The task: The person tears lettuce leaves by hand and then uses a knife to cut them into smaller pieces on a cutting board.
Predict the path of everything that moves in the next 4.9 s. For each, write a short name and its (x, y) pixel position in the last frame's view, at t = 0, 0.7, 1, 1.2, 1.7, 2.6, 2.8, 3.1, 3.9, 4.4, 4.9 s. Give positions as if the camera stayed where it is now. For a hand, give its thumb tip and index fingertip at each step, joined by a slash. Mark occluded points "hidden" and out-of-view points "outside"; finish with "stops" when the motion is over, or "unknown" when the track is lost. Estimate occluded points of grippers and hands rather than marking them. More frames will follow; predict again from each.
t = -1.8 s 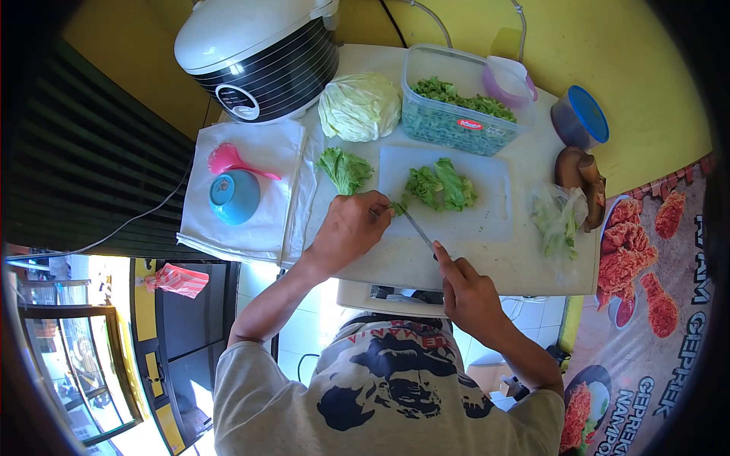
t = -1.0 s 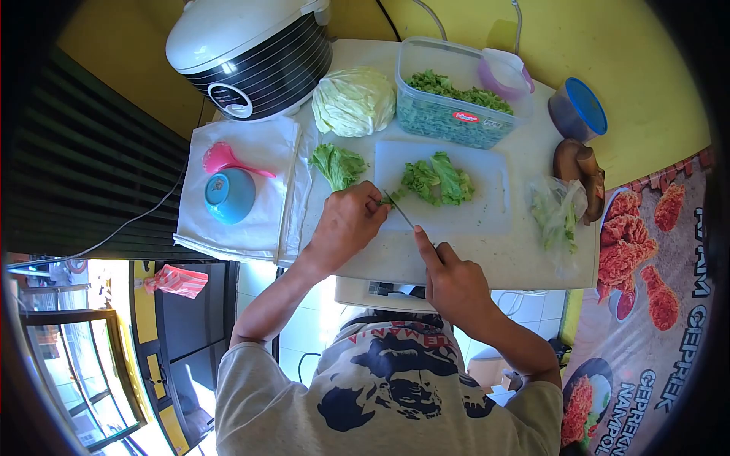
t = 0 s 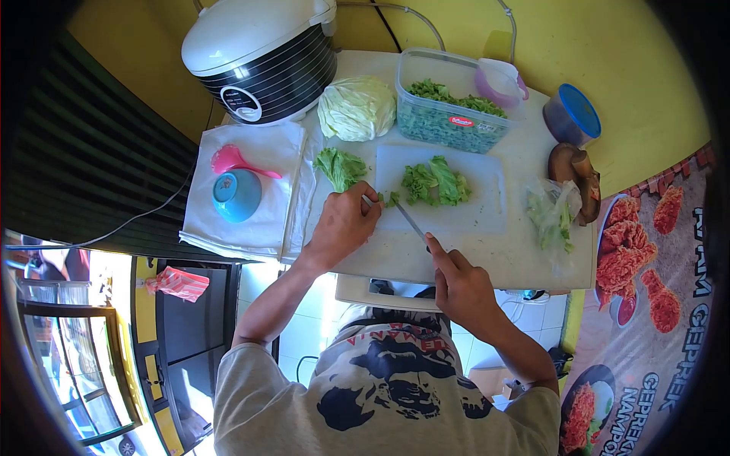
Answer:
small knife with black handle: (419, 231) (421, 229) (446, 216) (454, 218) (454, 223) (446, 228) (444, 229) (444, 231) (443, 228) (459, 226) (438, 234)
small green lettuce piece: (389, 201) (389, 198) (395, 195) (404, 194) hidden hidden hidden hidden hidden hidden hidden
left hand: (380, 205)/(375, 204) (374, 199)/(371, 195) (391, 198)/(392, 185) (400, 200)/(400, 186) (395, 185)/(397, 170) (385, 199)/(386, 183) (381, 193)/(383, 179) (398, 206)/(408, 195) (429, 78)/(441, 56) (415, 146)/(416, 120) (403, 213)/(407, 201)
right hand: (437, 274)/(431, 235) (445, 268)/(434, 234) (463, 252)/(457, 218) (470, 253)/(463, 222) (470, 258)/(464, 228) (461, 261)/(455, 231) (459, 260)/(453, 229) (458, 261)/(453, 229) (457, 264)/(455, 227) (471, 260)/(467, 228) (454, 269)/(447, 234)

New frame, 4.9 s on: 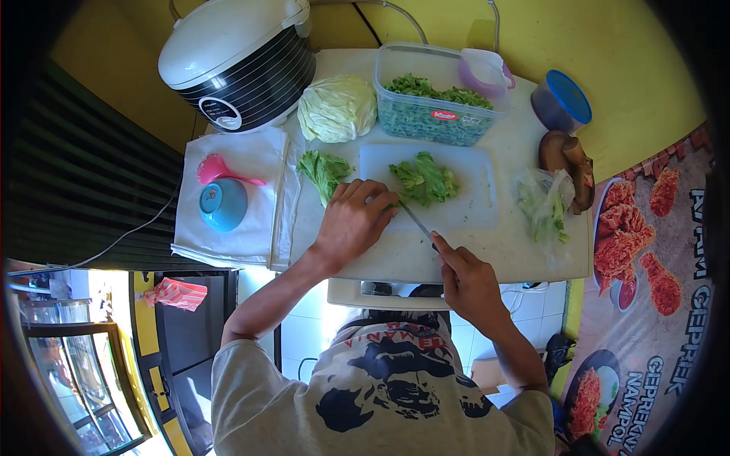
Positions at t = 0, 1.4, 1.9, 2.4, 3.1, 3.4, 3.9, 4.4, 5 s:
small knife with black handle: (427, 233) (425, 226) (421, 235) (430, 244) (404, 214) (411, 219) (406, 229) (402, 229) (407, 221)
small green lettuce piece: (395, 205) (389, 205) (387, 199) (386, 198) (384, 199) (382, 201) (378, 200) (376, 199) (369, 195)
left hand: (389, 213)/(393, 200) (378, 212)/(383, 196) (378, 212)/(378, 199) (372, 206)/(377, 198) (372, 206)/(379, 198) (371, 209)/(372, 197) (371, 210)/(367, 200) (367, 211)/(367, 201) (363, 199)/(363, 188)
right hand: (445, 267)/(436, 232) (448, 262)/(434, 228) (440, 274)/(429, 238) (452, 280)/(441, 246) (427, 256)/(413, 217) (433, 262)/(420, 224) (426, 270)/(417, 230) (424, 271)/(411, 233) (431, 262)/(419, 226)

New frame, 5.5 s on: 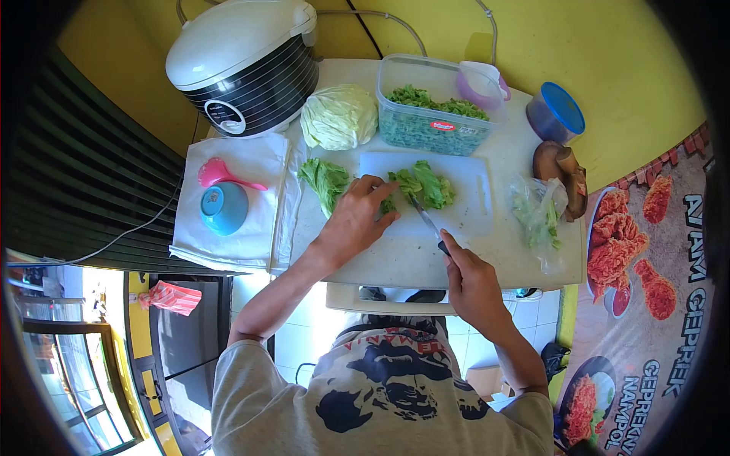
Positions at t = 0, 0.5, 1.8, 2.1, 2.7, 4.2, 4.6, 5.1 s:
small knife with black handle: (435, 230) (444, 235) (447, 238) (460, 246) (479, 209) (389, 188) (411, 200) (420, 218)
left hand: (392, 214)/(396, 187) (399, 144)/(405, 132) (415, 125)/(417, 119) (414, 106)/(419, 96) (415, 208)/(416, 200) (385, 213)/(381, 204) (384, 208)/(376, 202) (381, 203)/(377, 192)
right hand: (449, 265)/(444, 232) (457, 266)/(453, 234) (466, 269)/(455, 243) (470, 271)/(460, 243) (474, 232)/(480, 212) (405, 209)/(401, 183) (424, 230)/(421, 197) (439, 251)/(426, 217)

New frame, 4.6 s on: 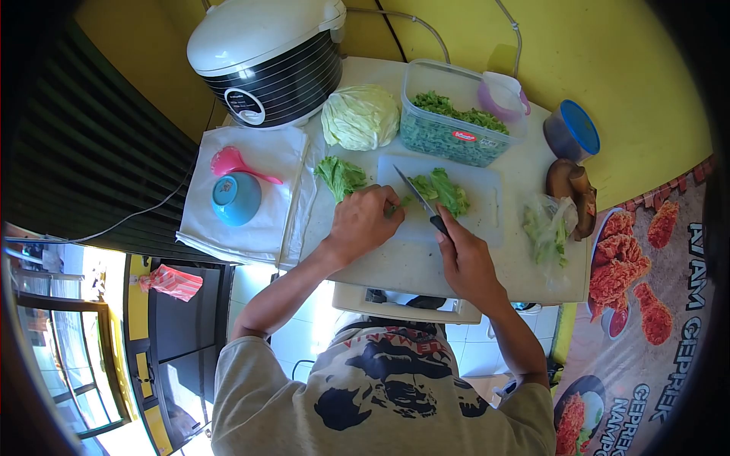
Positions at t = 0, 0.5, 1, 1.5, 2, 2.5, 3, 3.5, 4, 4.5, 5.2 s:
small knife with black handle: (428, 207) (434, 226) (433, 224) (433, 224) (426, 230) (420, 235) (412, 222) (433, 196) (415, 196) (402, 194) (425, 233)
small green lettuce piece: (398, 205) (395, 201) (396, 200) (394, 202) (394, 203) (393, 202) (390, 200) (411, 213) (404, 223) (401, 216) (402, 213)
left hand: (399, 212)/(391, 206) (397, 207)/(394, 195) (397, 206)/(393, 194) (396, 207)/(390, 198) (392, 206)/(385, 200) (390, 206)/(384, 197) (392, 205)/(385, 197) (411, 222)/(409, 215) (407, 228)/(400, 218) (397, 223)/(388, 213) (391, 235)/(399, 210)
right hand: (438, 238)/(438, 205) (449, 260)/(440, 225) (452, 256)/(439, 224) (450, 257)/(441, 225) (441, 265)/(434, 228) (433, 277)/(430, 240) (426, 261)/(420, 222) (428, 224)/(435, 205) (418, 228)/(424, 204) (413, 221)/(414, 195) (443, 260)/(431, 232)

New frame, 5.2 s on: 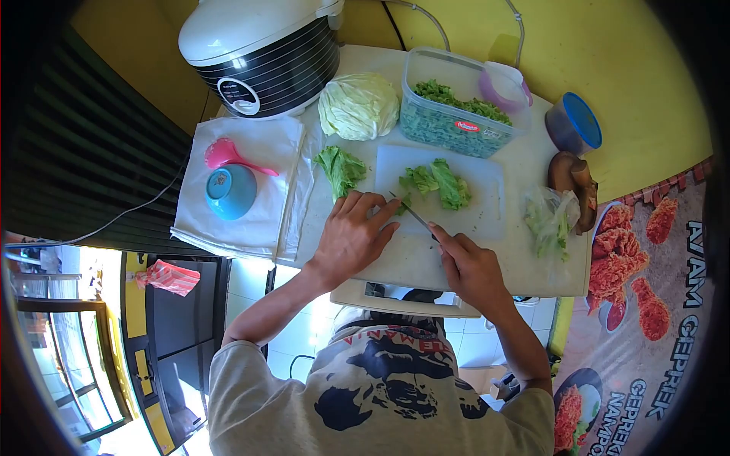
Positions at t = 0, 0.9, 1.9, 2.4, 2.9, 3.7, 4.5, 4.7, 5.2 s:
small knife with black handle: (427, 226) (431, 221) (422, 241) (442, 218) (437, 229) (446, 225) (460, 228) (478, 232) (470, 200)
small green lettuce piece: (403, 205) (403, 204) (401, 206) (400, 206) (406, 190) (417, 188) hidden hidden hidden
left hand: (391, 228)/(399, 202) (397, 234)/(404, 211) (392, 241)/(398, 212) (388, 235)/(392, 205) (399, 203)/(398, 176) (405, 187)/(406, 178) (449, 85)/(458, 71) (420, 169)/(434, 164) (425, 206)/(429, 198)
right hand: (444, 253)/(433, 225) (451, 250)/(438, 221) (437, 280)/(432, 243) (456, 258)/(450, 223) (454, 261)/(447, 231) (460, 256)/(455, 227) (468, 261)/(469, 229) (486, 264)/(492, 240) (443, 239)/(463, 204)

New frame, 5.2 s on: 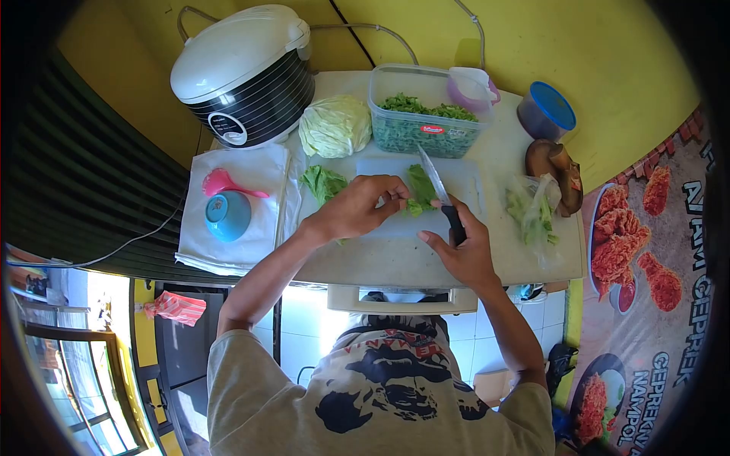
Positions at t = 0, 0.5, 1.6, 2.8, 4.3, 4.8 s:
small knife with black handle: (443, 196) (418, 199) (416, 214) (417, 207) (404, 217) (406, 225)
green lettuce leaf piece: (413, 207) (394, 217) (389, 217) (389, 221) (379, 211) (379, 211)
left hand: (401, 207)/(404, 200) (391, 212)/(396, 199) (383, 210)/(386, 193) (382, 220)/(387, 194) (375, 232)/(375, 194) (374, 233)/(371, 204)
right hand: (422, 235)/(437, 200) (413, 215)/(411, 205) (432, 249)/(425, 213) (430, 245)/(423, 206) (428, 249)/(412, 218) (428, 258)/(413, 225)

